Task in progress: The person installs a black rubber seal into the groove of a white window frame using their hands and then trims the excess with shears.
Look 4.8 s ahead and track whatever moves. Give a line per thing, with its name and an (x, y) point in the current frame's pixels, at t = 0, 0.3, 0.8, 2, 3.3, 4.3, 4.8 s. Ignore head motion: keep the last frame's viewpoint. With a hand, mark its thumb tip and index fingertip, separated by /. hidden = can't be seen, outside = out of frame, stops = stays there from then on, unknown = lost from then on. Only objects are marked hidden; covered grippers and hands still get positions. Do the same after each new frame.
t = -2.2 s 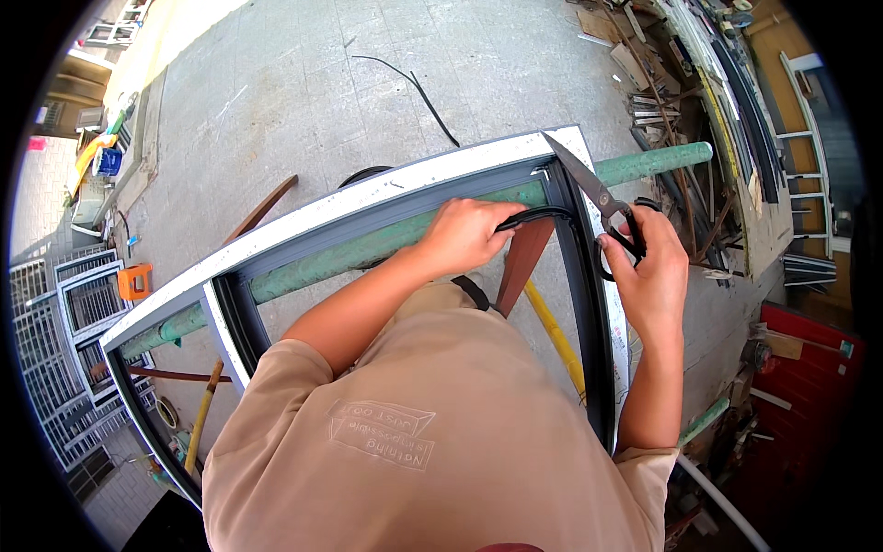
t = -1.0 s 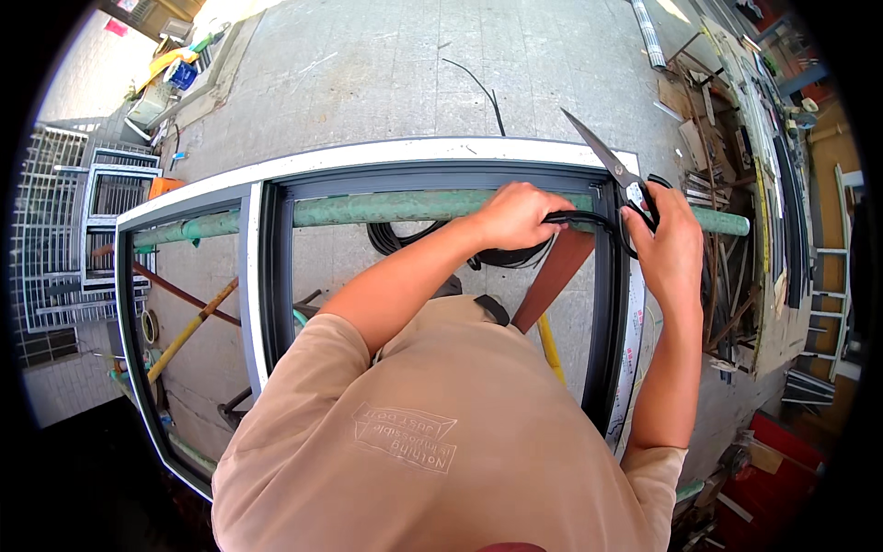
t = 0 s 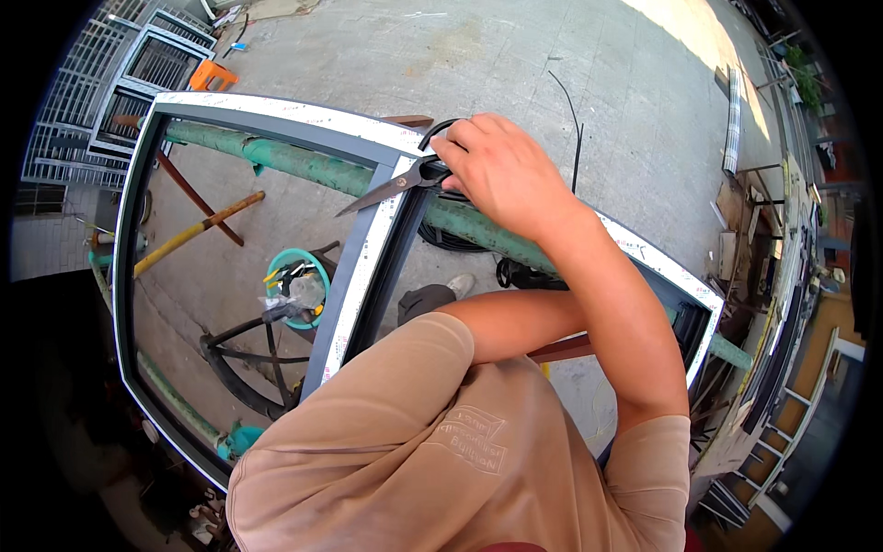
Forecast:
black-handled metal shears: (410, 178) (397, 160) stops
black rubber seal strip: (663, 318) (666, 319) (671, 318) (680, 315) (680, 304) stops
left hand: (636, 341)/(639, 328) (638, 313)/(648, 301) (658, 319)/(666, 308) (675, 313)/(676, 304) (664, 313)/(656, 302) (665, 301)/(654, 292) (667, 302)/(658, 291)
right hand: (451, 181)/(451, 154) (623, 241)/(644, 212) (667, 356)/(701, 352) (670, 335)/(690, 348) (676, 317)/(696, 331) (675, 313)/(696, 332) (677, 310)/(699, 325)

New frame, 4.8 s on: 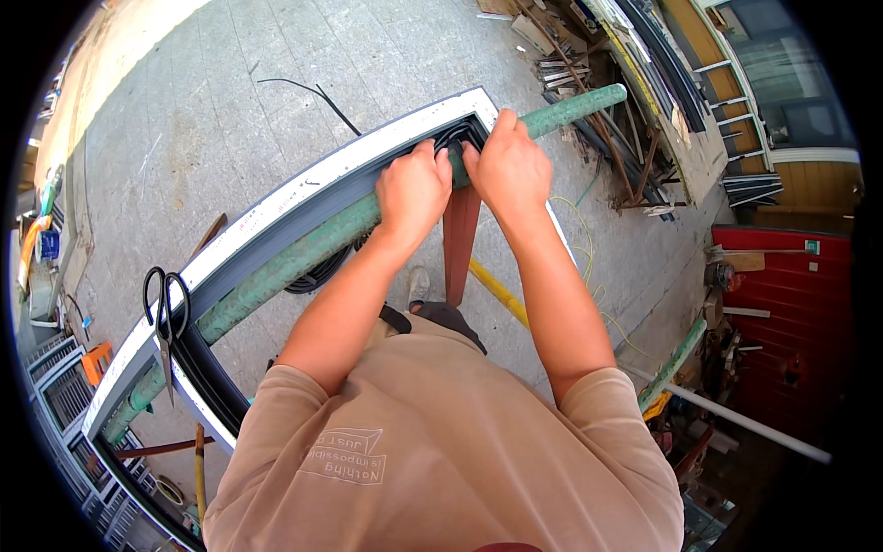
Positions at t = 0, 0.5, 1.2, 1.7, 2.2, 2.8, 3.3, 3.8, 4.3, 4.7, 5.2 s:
left hand: (444, 153)/(430, 154) (445, 152)/(432, 153) (449, 151)/(437, 154) (451, 153)/(439, 149) (451, 152)/(441, 150) (445, 150)/(439, 142) (444, 149)/(437, 137) (445, 150)/(438, 137) (442, 147)/(433, 133) stops

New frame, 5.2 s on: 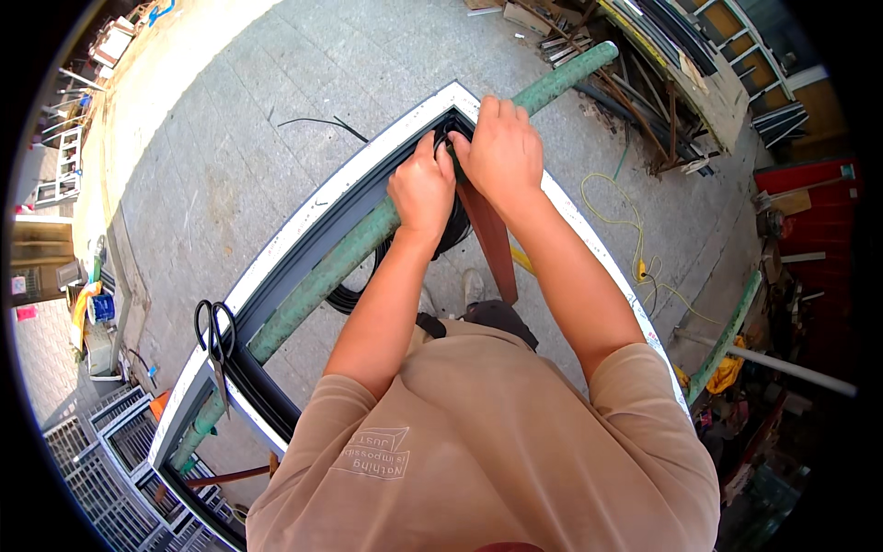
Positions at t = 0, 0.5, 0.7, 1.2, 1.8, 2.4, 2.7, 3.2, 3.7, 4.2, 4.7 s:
black rubber seal strip: (443, 135) (433, 138) (426, 141) (421, 150) (401, 183) (400, 190) (402, 193) (408, 191) (405, 193) (396, 190) (403, 185)
left hand: (443, 146)/(432, 134) (437, 148)/(425, 133) (431, 149)/(422, 139) (431, 170)/(411, 149) (427, 144)/(410, 97) (435, 133)/(408, 110) (441, 131)/(412, 110) (439, 130)/(416, 109) (435, 132)/(415, 110) (426, 140)/(414, 103) (422, 139)/(410, 101)
right hand: (460, 135)/(484, 115) (424, 224)/(426, 207) (407, 223)/(412, 216) (415, 201)/(403, 216) (391, 184)/(385, 210) (390, 189)/(381, 208) (394, 190)/(383, 203) (400, 186)/(386, 206) (394, 182)/(380, 205) (382, 181)/(374, 201) (405, 186)/(389, 209)

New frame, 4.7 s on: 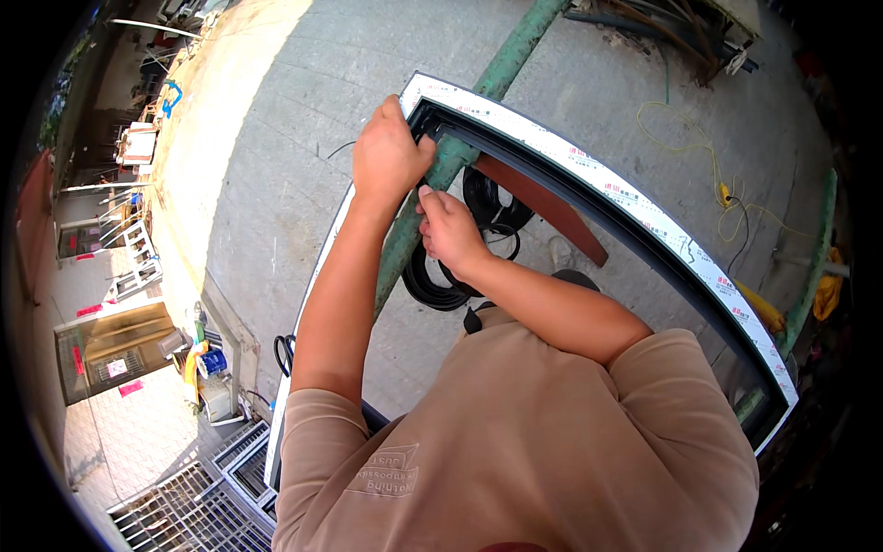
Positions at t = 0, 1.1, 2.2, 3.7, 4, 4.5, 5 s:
black rubber seal strip: (419, 186) (411, 190) (428, 184) (403, 184) (409, 192) (403, 181) (405, 172)
left hand: (420, 136)/(395, 107) (413, 143)/(391, 98) (424, 152)/(404, 94) (423, 184)/(405, 187) (416, 187)/(400, 182) (408, 178)/(393, 178) (407, 174)/(396, 173)
right hand: (421, 186)/(415, 213) (398, 187)/(398, 204) (414, 180)/(406, 191) (397, 172)/(416, 186) (399, 176)/(423, 186) (436, 89)/(452, 78) (468, 115)/(481, 86)

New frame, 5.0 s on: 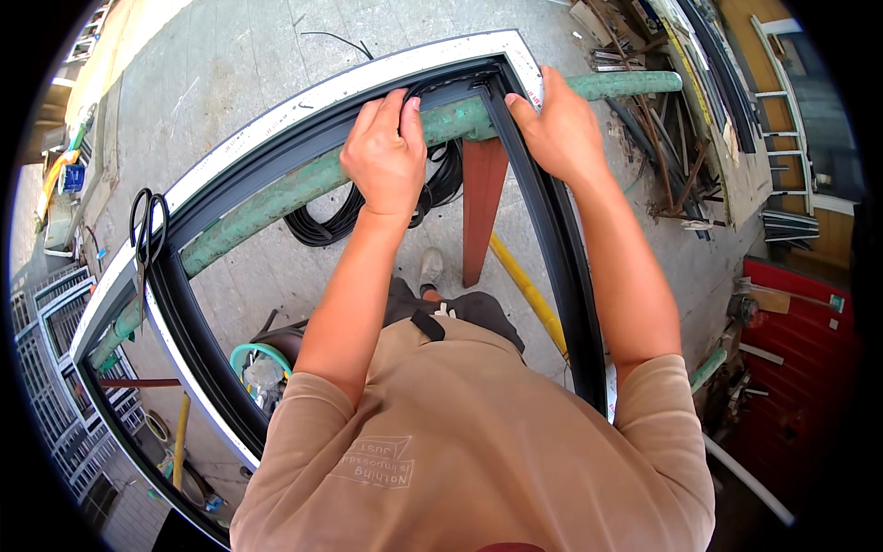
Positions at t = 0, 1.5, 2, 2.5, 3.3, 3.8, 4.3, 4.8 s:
black rubber seal strip: (411, 97) (401, 98) (407, 97) (402, 107) (394, 146) (341, 128) stops
left hand: (412, 100)/(402, 91) (411, 95)/(398, 90) (414, 99)/(402, 90) (406, 130)/(391, 112) (404, 197)/(389, 192) (312, 161)/(307, 150) (312, 145)/(309, 144) (315, 146)/(312, 142)
right hand: (512, 99)/(539, 87) (502, 97)/(539, 55) (431, 86)/(412, 40) (425, 81)/(414, 43) (439, 80)/(421, 37) (433, 81)/(419, 40) (433, 86)/(419, 42) (406, 106)/(401, 52)

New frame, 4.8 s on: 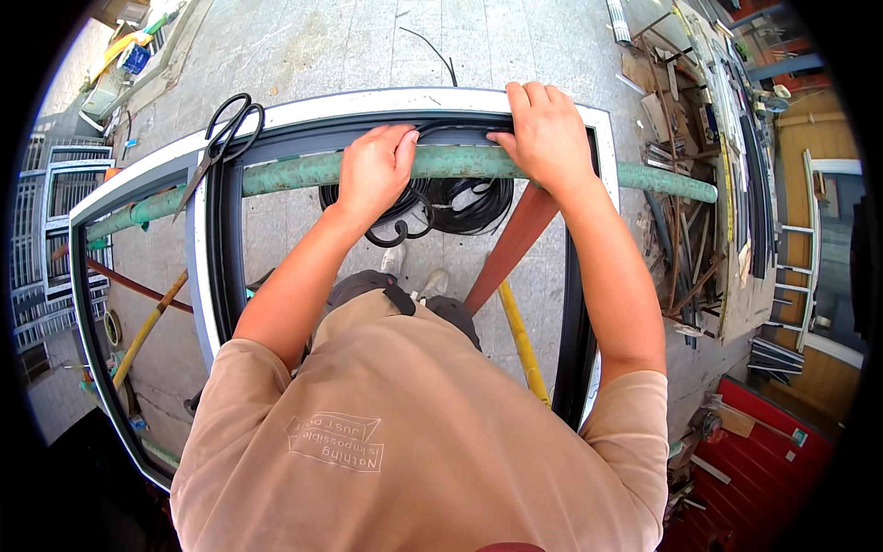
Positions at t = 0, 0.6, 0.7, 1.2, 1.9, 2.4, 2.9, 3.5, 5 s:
black rubber seal strip: (444, 127) (439, 127) (436, 128) (436, 128) (425, 127) (415, 116) (414, 116) (413, 113) (417, 128)
left hand: (413, 135)/(409, 131) (414, 135)/(411, 130) (415, 134)/(411, 129) (417, 124)/(409, 132) (409, 121)/(399, 131) (392, 116)/(377, 138) (389, 114)/(377, 130) (390, 112)/(374, 133) (399, 125)/(384, 147)
right hand: (499, 137)/(514, 92) (486, 134)/(503, 94) (471, 134)/(491, 91) (463, 134)/(488, 93) (447, 132)/(460, 92) (438, 129)/(464, 89) (484, 108)/(486, 89) (486, 105)/(485, 76) (522, 162)/(577, 147)

